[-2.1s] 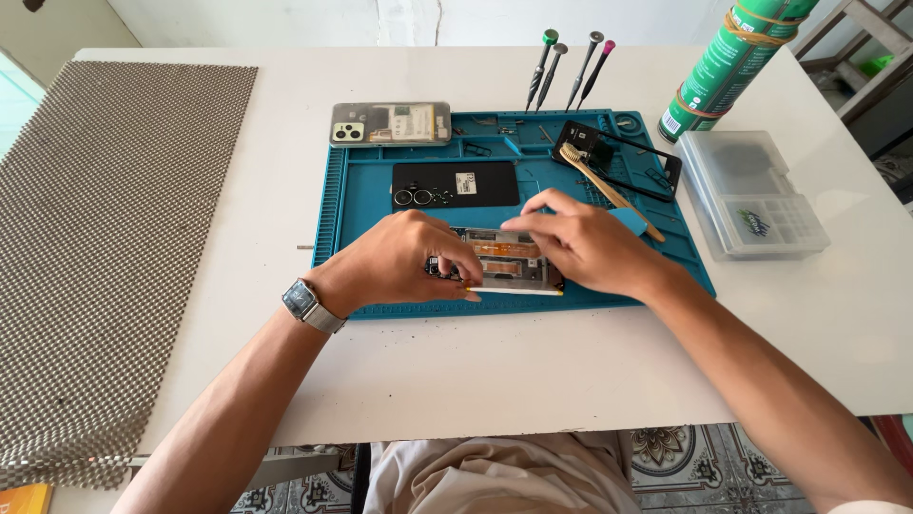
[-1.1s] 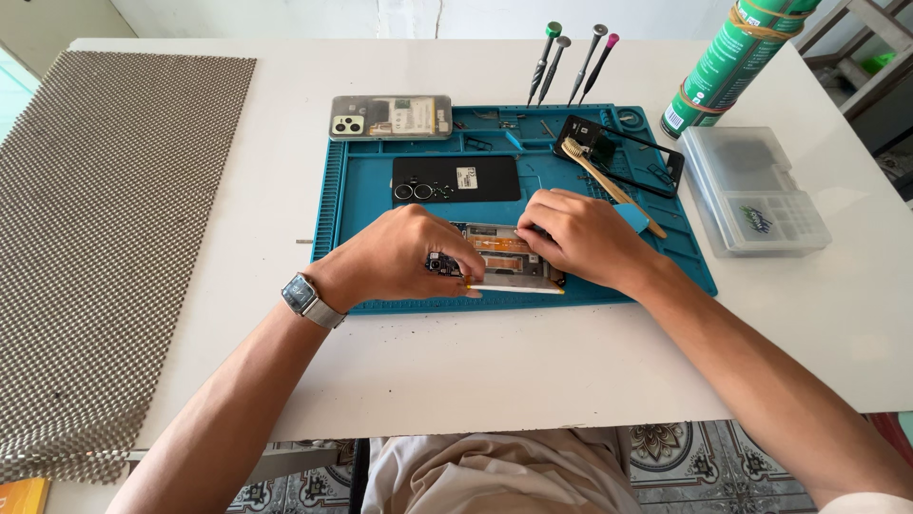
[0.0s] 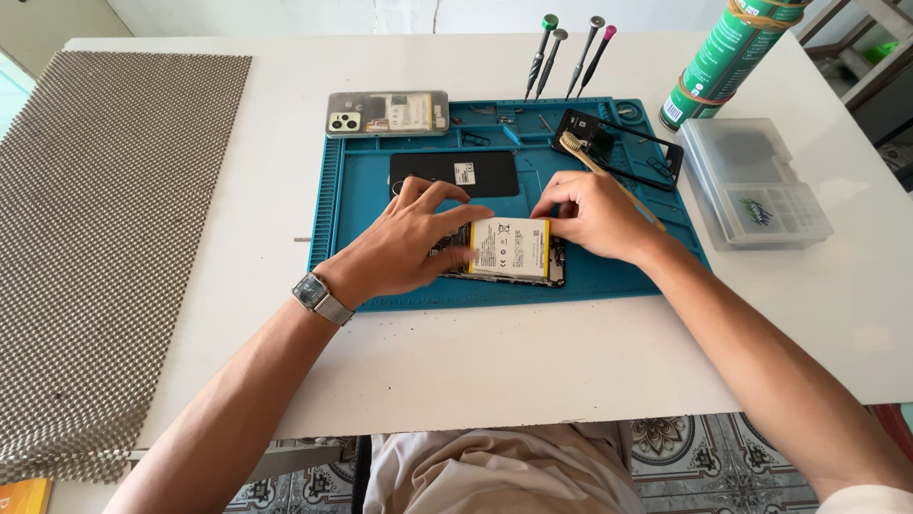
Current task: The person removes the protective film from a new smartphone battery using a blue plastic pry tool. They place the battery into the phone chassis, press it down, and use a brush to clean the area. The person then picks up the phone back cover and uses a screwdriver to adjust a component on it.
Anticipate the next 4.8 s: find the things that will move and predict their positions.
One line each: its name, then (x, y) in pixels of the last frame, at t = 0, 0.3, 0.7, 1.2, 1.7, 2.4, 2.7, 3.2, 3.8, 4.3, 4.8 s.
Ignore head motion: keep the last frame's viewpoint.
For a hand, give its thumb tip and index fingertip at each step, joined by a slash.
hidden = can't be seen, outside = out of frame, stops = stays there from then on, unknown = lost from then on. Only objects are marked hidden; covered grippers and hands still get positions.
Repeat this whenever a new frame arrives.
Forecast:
left hand: (477, 267)/(490, 217) (480, 293)/(490, 219) (480, 288)/(488, 224) (477, 289)/(491, 219) (475, 291)/(493, 221) (479, 287)/(492, 224) (479, 287)/(492, 224) (482, 289)/(491, 221) (478, 293)/(476, 219) (470, 291)/(459, 225) (467, 291)/(470, 225)
right hand: (540, 228)/(536, 220) (542, 224)/(535, 220) (530, 229)/(532, 226) (529, 229)/(530, 229) (532, 242)/(530, 227) (540, 248)/(532, 229) (538, 251)/(532, 231) (532, 262)/(534, 223) (527, 278)/(528, 228) (531, 284)/(517, 230) (523, 288)/(519, 252)

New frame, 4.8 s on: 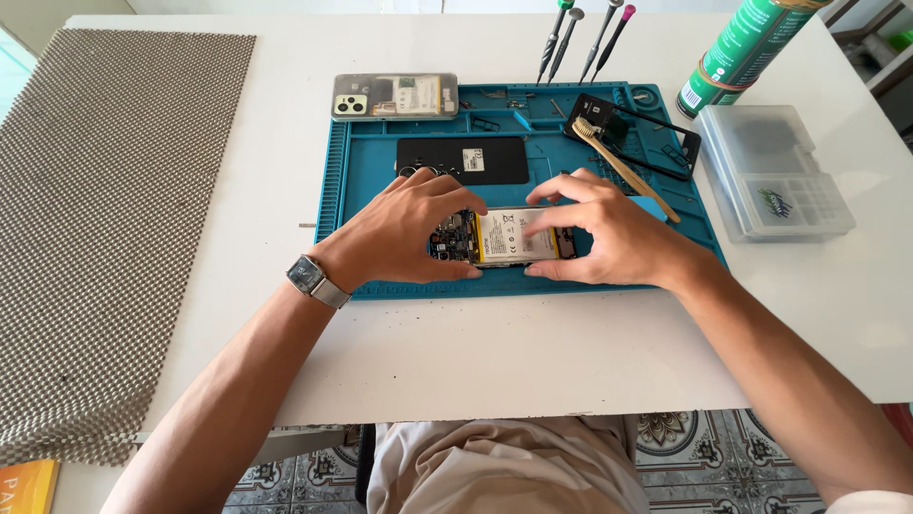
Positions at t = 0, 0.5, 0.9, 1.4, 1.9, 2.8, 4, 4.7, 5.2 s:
left hand: (475, 282)/(479, 213) (475, 267)/(476, 240) (475, 270)/(473, 221) (471, 258)/(463, 214) (471, 257)/(463, 212) (468, 261)/(459, 223) (472, 267)/(457, 219) (473, 278)/(460, 215) (480, 285)/(468, 211)

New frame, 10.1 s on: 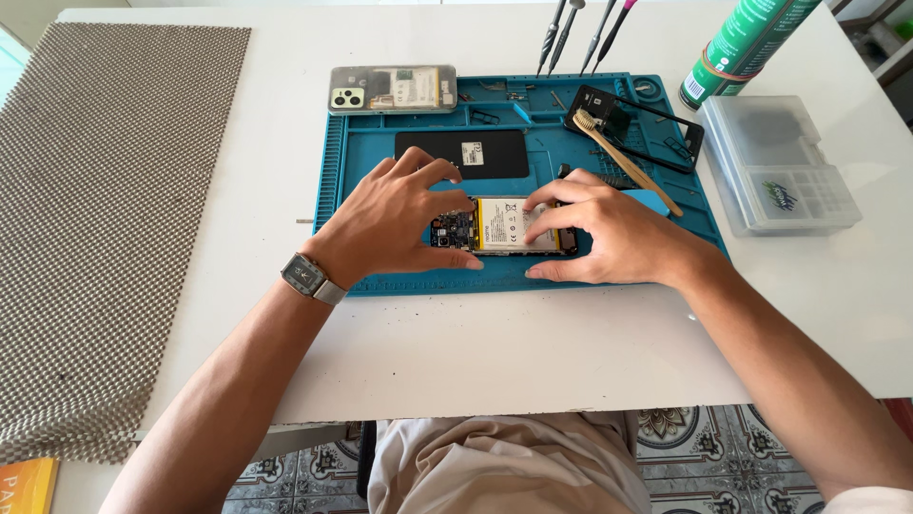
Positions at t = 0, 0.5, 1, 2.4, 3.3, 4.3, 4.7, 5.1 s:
left hand: (477, 275)/(460, 209) (478, 273)/(460, 210) (479, 277)/(456, 217) (483, 269)/(465, 205) (481, 268)/(461, 220) (471, 263)/(449, 189) (467, 261)/(453, 184) (470, 261)/(450, 191)
right hand: (535, 283)/(530, 249) (536, 283)/(531, 250) (534, 283)/(531, 249) (538, 283)/(533, 249) (538, 285)/(535, 250) (531, 267)/(523, 208) (525, 266)/(490, 198) (521, 273)/(477, 204)

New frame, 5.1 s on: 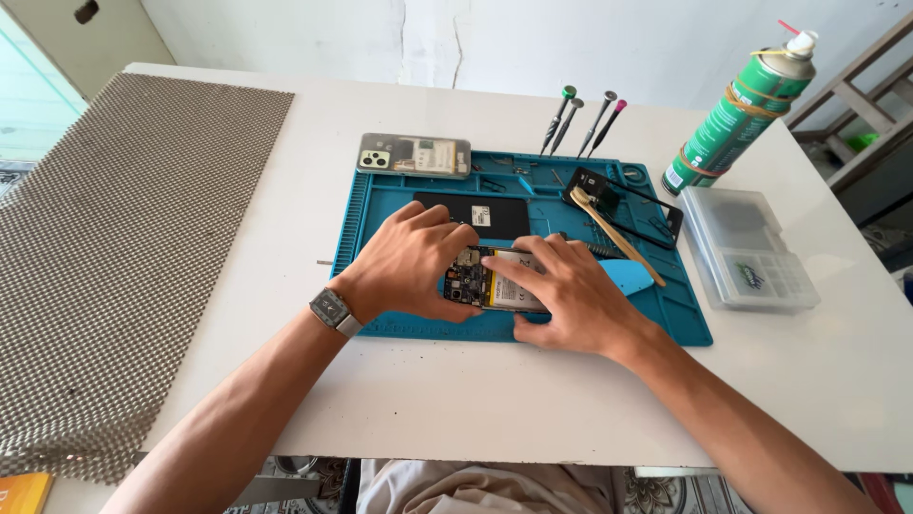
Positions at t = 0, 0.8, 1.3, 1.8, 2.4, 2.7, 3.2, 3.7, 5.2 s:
left hand: (475, 312)/(462, 249) (476, 310)/(462, 250) (477, 311)/(460, 255) (475, 312)/(458, 256) (478, 311)/(462, 254) (477, 315)/(461, 256) (477, 315)/(459, 257) (478, 318)/(459, 259) (479, 319)/(476, 266)
right hand: (519, 328)/(485, 262) (521, 324)/(485, 271) (522, 321)/(486, 272) (504, 319)/(486, 274) (498, 316)/(480, 270) stops

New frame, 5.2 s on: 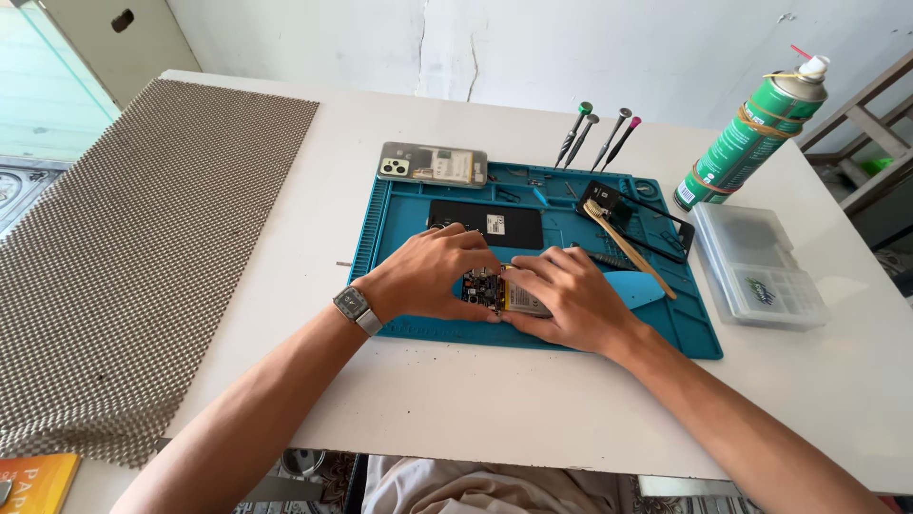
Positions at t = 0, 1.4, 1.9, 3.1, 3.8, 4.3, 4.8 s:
right hand: (507, 320)/(507, 273) (509, 322)/(504, 288) (505, 323)/(502, 287) (503, 320)/(503, 296) stops

